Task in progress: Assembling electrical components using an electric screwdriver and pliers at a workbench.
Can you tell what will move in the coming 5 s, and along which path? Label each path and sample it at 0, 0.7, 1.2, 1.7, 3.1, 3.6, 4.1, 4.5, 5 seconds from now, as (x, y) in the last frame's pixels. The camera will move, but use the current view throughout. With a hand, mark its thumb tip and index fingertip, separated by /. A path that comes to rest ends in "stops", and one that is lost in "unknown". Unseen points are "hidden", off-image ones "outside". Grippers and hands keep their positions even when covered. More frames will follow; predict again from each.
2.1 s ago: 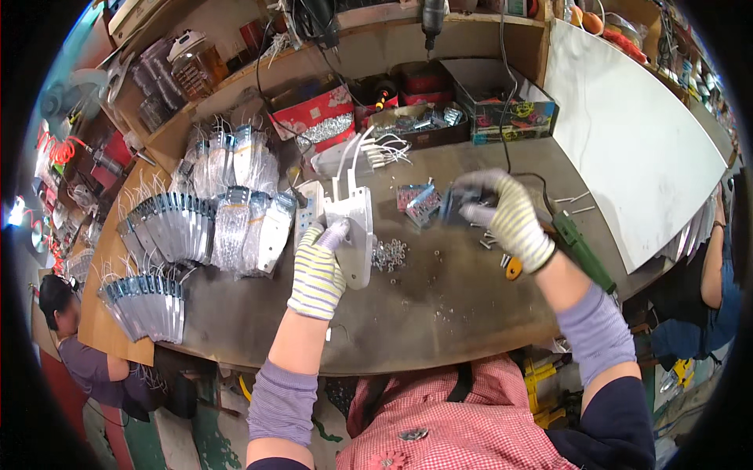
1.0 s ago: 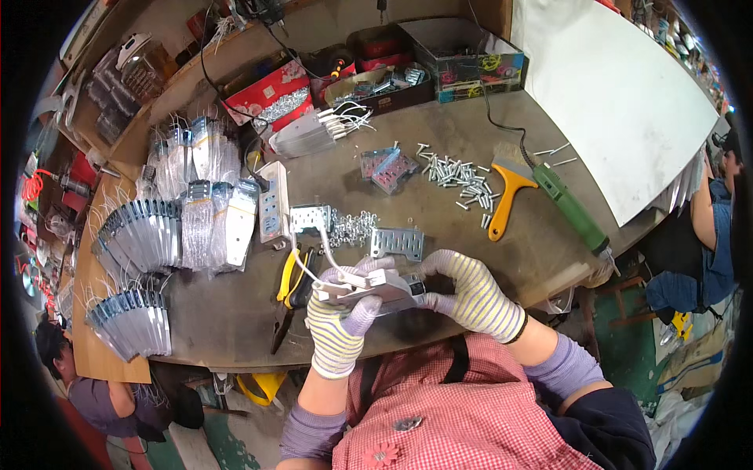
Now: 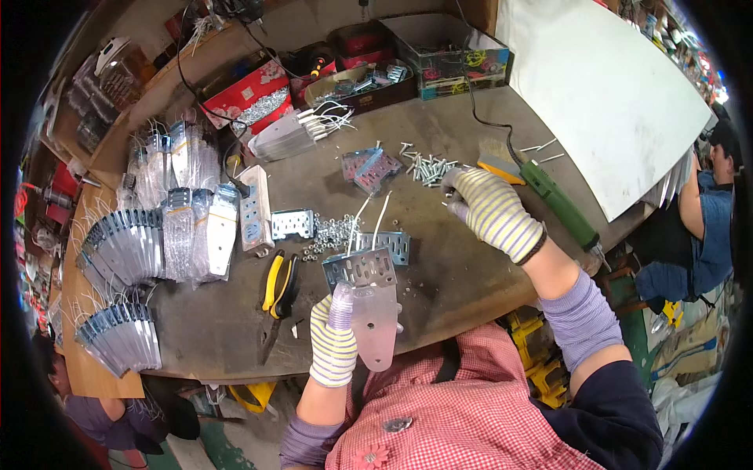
green electric screwdriver: (561, 207) (561, 207) (561, 207) (561, 207) (561, 207) (558, 197) (525, 228) (474, 256) (469, 257)
heating plate with white wires: (374, 315) (368, 315) (371, 318) (367, 318) (375, 347) (366, 334) (357, 306) (376, 342) (375, 338)
perforated metal bracket: (360, 270) (358, 268) (364, 268) (363, 271) (363, 264) (365, 280) (362, 281) (358, 286) (356, 286)
left hand: (346, 288)/(379, 290) (341, 288)/(376, 288) (356, 291)/(379, 289) (340, 288)/(373, 285) (366, 297)/(381, 293) (339, 295)/(377, 299) (368, 301)/(348, 322) (378, 305)/(347, 340) (380, 303)/(350, 337)
right hand: (452, 206)/(452, 190) (447, 190)/(436, 179) (430, 172)/(423, 167) (408, 267)/(404, 254) (365, 308)/(335, 289) (559, 194)/(573, 165) (560, 197)/(530, 181) (512, 216)/(495, 213) (507, 217)/(490, 214)

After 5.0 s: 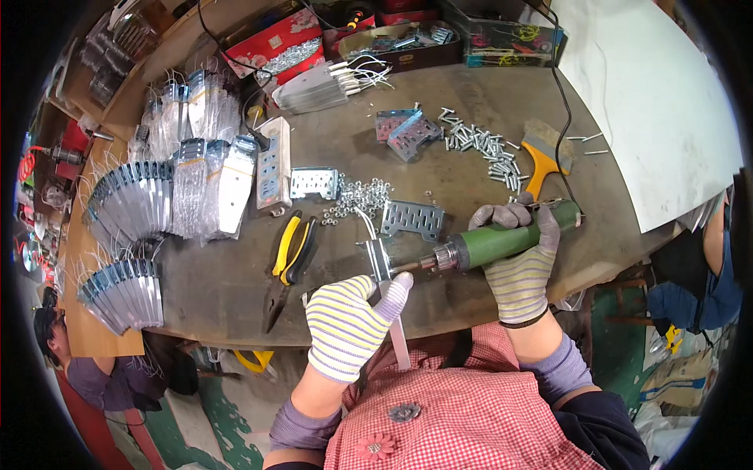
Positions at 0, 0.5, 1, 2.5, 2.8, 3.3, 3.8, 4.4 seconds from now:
yellow and black pliers: (287, 266) (287, 266) (287, 266) (287, 266) (288, 240) (290, 240) (321, 226) (307, 204)
left hand: (402, 280)/(364, 313) (330, 239)/(331, 226) (350, 270)/(343, 264) (352, 276)/(334, 258) (297, 256)/(284, 239) (344, 247)/(280, 158) (387, 229)/(378, 188) (375, 211)/(352, 166)

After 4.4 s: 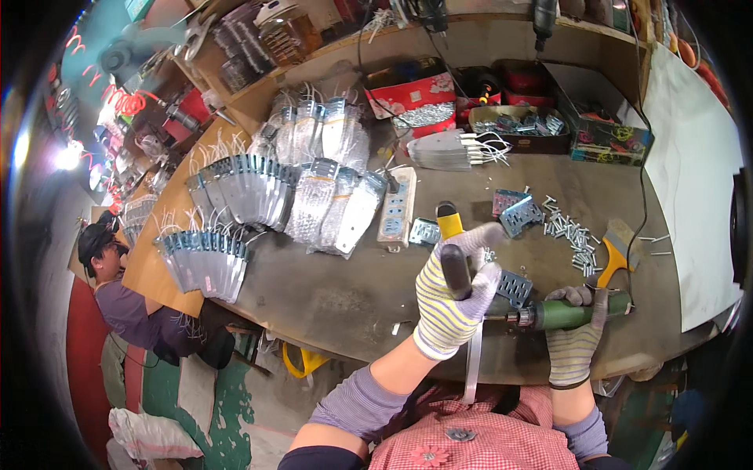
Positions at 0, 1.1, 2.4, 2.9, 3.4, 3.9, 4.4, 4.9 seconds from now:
green electric screwdriver: (565, 314) (589, 352) (576, 323) stops
yellow and black pliers: (453, 253) (388, 281) (388, 281) (388, 281) (388, 281) (382, 270) (425, 295) (442, 295)
heating plate with white wires: (474, 358) (465, 358) (483, 308) stops
perforated metal bracket: hidden (460, 338) (484, 345) stops
left hand: (489, 270)/(483, 232) (453, 330)/(460, 292) (450, 343)/(453, 331) (467, 339)/(463, 329) (416, 290)/(403, 273) (421, 276)/(409, 233) (484, 300)/(484, 246) (500, 301)/(509, 261)
right hand: (606, 287)/(593, 296) (650, 340)/(644, 314) (623, 298)/(612, 287) (622, 297)/(610, 289) (619, 298)/(609, 282) (617, 293)/(607, 281) (614, 293)/(606, 289) (614, 292)/(607, 294)

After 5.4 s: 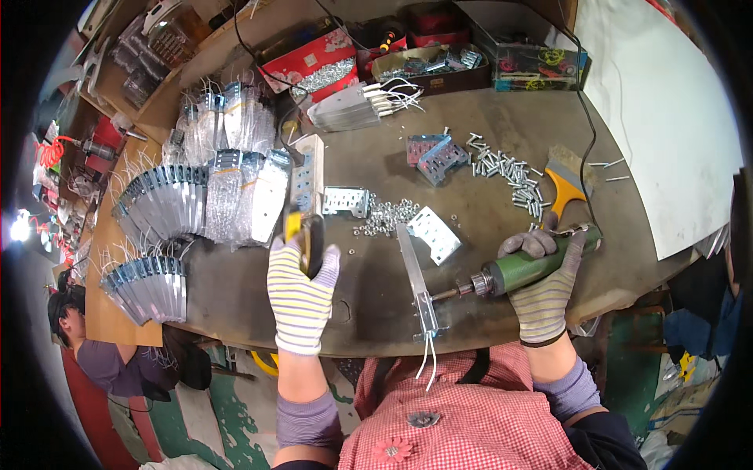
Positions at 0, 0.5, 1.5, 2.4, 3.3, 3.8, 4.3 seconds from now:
green electric screwdriver: (527, 267) (547, 248) (610, 199) (620, 221) stops
yellow and black pliers: (304, 241) (307, 281) stops
heating plate with white wires: (413, 273) (418, 306) (153, 290) hidden hidden hidden hidden
perforated metal bracket: (426, 316) (427, 333) (149, 259) hidden hidden hidden hidden
heating plate with white wires: hidden hidden hidden (343, 108) (375, 274) (427, 283) (418, 311)
perforated metal bracket: (346, 201) (346, 201) (346, 201) (346, 201) (403, 313) (434, 274) (421, 269)
left hand: (326, 251)/(307, 233) (437, 288)/(435, 267) (173, 250)/(155, 247) (360, 133)/(329, 108) (373, 282)/(338, 247) (426, 313)/(426, 274) (393, 286)/(432, 291)
right hand: (588, 233)/(556, 220) (602, 202)/(579, 216) (615, 229)/(626, 206) (442, 165)/(439, 140) (427, 320)/(410, 286) (445, 303)/(446, 253) (494, 213)/(491, 190)

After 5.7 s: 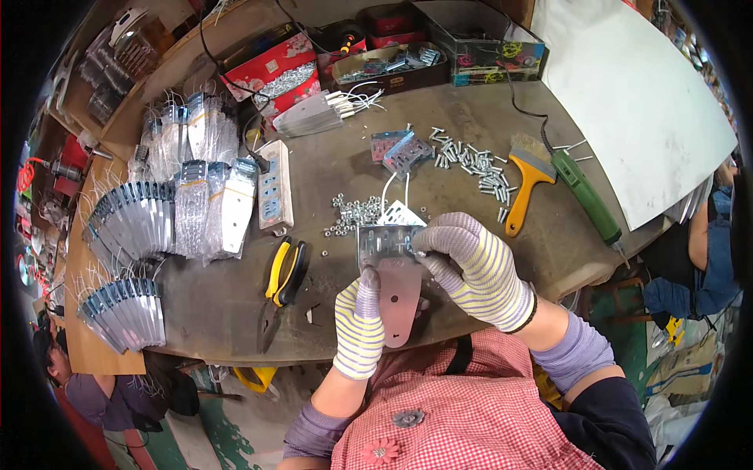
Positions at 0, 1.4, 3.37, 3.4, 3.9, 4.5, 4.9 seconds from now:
green electric screwdriver: (587, 196) (587, 196) (587, 196) (587, 196) (587, 196) (589, 183) (508, 238)
heating plate with white wires: (397, 296) (391, 304) (414, 321) (413, 322) (421, 320) (393, 326) (400, 320)
perforated metal bracket: (389, 244) (387, 248) (379, 263) (378, 264) (389, 260) (378, 266) (382, 263)
left hand: (366, 267)/(404, 271) (368, 270)/(405, 276) (392, 277)/(403, 278) (391, 274)/(405, 278) (397, 274)/(410, 280) (386, 296)/(366, 300) (398, 294)/(381, 302)
right hand: (428, 259)/(421, 239) (413, 261)/(415, 237) (388, 279)/(383, 266) (389, 274)/(383, 263) (404, 276)/(391, 257) (592, 203)/(597, 179) (535, 203)/(517, 200)

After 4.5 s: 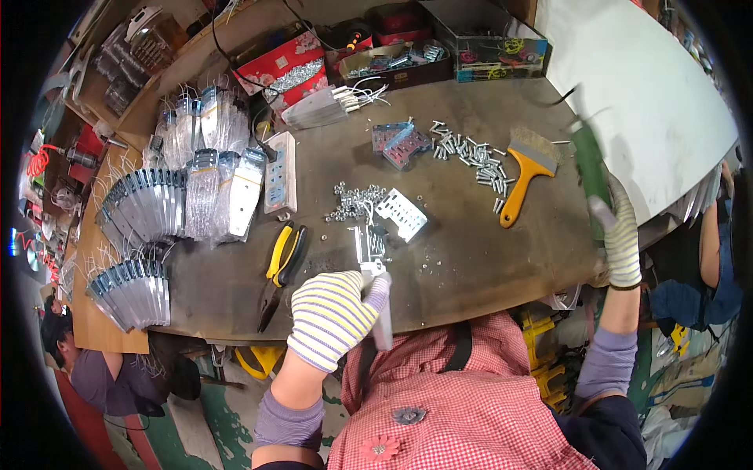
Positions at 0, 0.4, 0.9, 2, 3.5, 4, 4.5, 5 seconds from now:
green electric screwdriver: (592, 176) (505, 228) (491, 227) (484, 228) (487, 225) (487, 223) (483, 229) (507, 255)
yellow and black pliers: (280, 273) (280, 273) (280, 273) (280, 273) (296, 207) (292, 205) (277, 235) (276, 250)
perforated metal bracket: (369, 247) (374, 244) (372, 244) (373, 244) (373, 244) (373, 244) (373, 244) (349, 298)
left hand: (380, 279)/(361, 284) (392, 278)/(376, 286) (393, 282)/(375, 292) (366, 271)/(360, 263) (347, 205)/(319, 155) (340, 202)/(330, 171) (291, 242)/(274, 232) (333, 269)/(342, 240)
right hand: (593, 196)/(600, 173) (532, 193)/(514, 190) (516, 193)/(504, 199) (518, 195)/(504, 196) (504, 196)/(495, 203) (502, 194)/(491, 198) (522, 198)/(487, 179) (582, 239)/(532, 180)

